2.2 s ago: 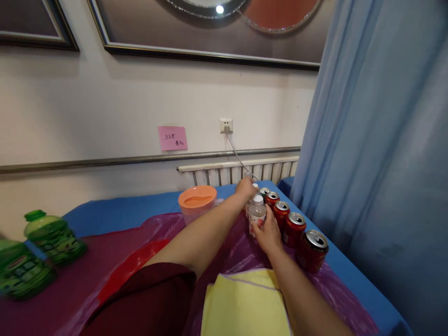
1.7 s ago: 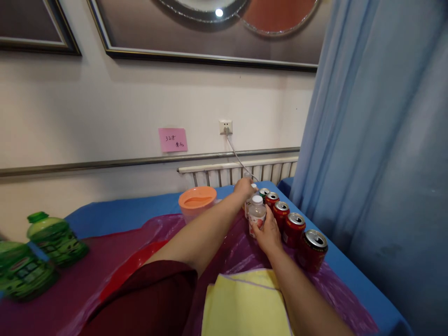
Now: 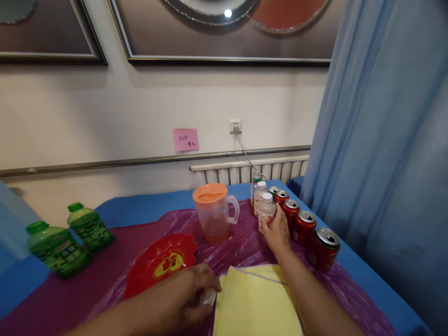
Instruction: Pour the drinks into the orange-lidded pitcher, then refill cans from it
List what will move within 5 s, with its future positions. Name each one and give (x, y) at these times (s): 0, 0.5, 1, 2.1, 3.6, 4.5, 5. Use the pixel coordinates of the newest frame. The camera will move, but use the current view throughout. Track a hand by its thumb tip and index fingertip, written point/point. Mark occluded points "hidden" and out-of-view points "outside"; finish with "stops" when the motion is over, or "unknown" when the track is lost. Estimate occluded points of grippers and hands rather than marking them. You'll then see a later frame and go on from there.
green plastic tea bottle: (59, 251) (59, 251) (59, 251) (59, 251) hidden (125, 235) (140, 250)
white bottle cap: (209, 297) (253, 168) (256, 170) (257, 172) (255, 179) stops
left hand: (209, 308)/(223, 303) (258, 170)/(253, 168) (261, 169)/(257, 167) (265, 168)/(261, 165) unknown
right hand: (265, 218)/(276, 204) (264, 216)/(274, 202) (264, 215)/(274, 200) (264, 216)/(274, 201) (214, 302)/(220, 312) (220, 292)/(228, 304) (226, 270)/(236, 270)

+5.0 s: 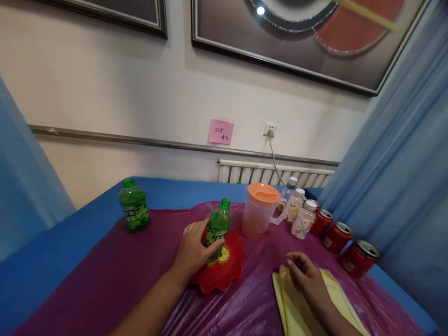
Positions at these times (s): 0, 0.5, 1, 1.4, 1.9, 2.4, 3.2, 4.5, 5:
clear pitcher with orange lid: (260, 210) (260, 210) (260, 208) (269, 192) (265, 193) (263, 192) stops
left hand: (221, 239)/(213, 220) (222, 241)/(214, 224) (222, 244)/(213, 227) (221, 246)/(214, 228) (222, 248)/(215, 228) stops
right hand: (285, 258)/(286, 259) (283, 201)/(280, 206) (280, 185)/(284, 199) (279, 161)/(289, 173) (266, 163)/(285, 172) (261, 166)/(282, 171) (258, 165)/(279, 170) stops

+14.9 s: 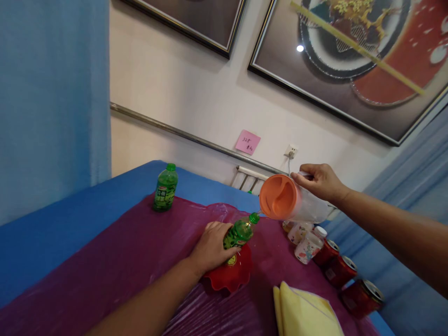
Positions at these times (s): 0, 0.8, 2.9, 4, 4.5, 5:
clear pitcher with orange lid: (292, 200) (292, 200) (278, 219) stops
green plastic tea bottle: (240, 233) (240, 234) (233, 221) (322, 254) (335, 254) (339, 259)
left hand: (237, 250)/(235, 231) (237, 250)/(235, 231) (233, 230)/(225, 215) (238, 234)/(236, 221) (237, 229)/(235, 220) (233, 229)/(234, 223)

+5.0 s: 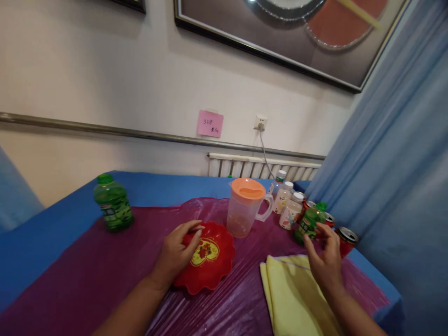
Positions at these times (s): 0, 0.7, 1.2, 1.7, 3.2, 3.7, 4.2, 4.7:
clear pitcher with orange lid: (244, 208) (244, 208) (244, 208) (244, 208) (252, 211) (262, 197) (260, 183) (256, 187)
green plastic tea bottle: (113, 203) (103, 216) (116, 208) (200, 224) (207, 230) (210, 233) (213, 236) (214, 235)
left hand: (200, 233)/(201, 224) (194, 244)/(201, 236) (186, 241)/(189, 227) (200, 242)/(190, 218) (206, 248)/(202, 226) (208, 252)/(205, 228) (209, 258)/(209, 233) (210, 260)/(208, 233)
right hand: (306, 236)/(316, 225) (99, 204)/(107, 185) (118, 192)/(118, 181) (203, 207)/(204, 194) (273, 188)/(277, 201) (271, 167)/(284, 179) (263, 157)/(280, 166) (256, 163)/(274, 169)

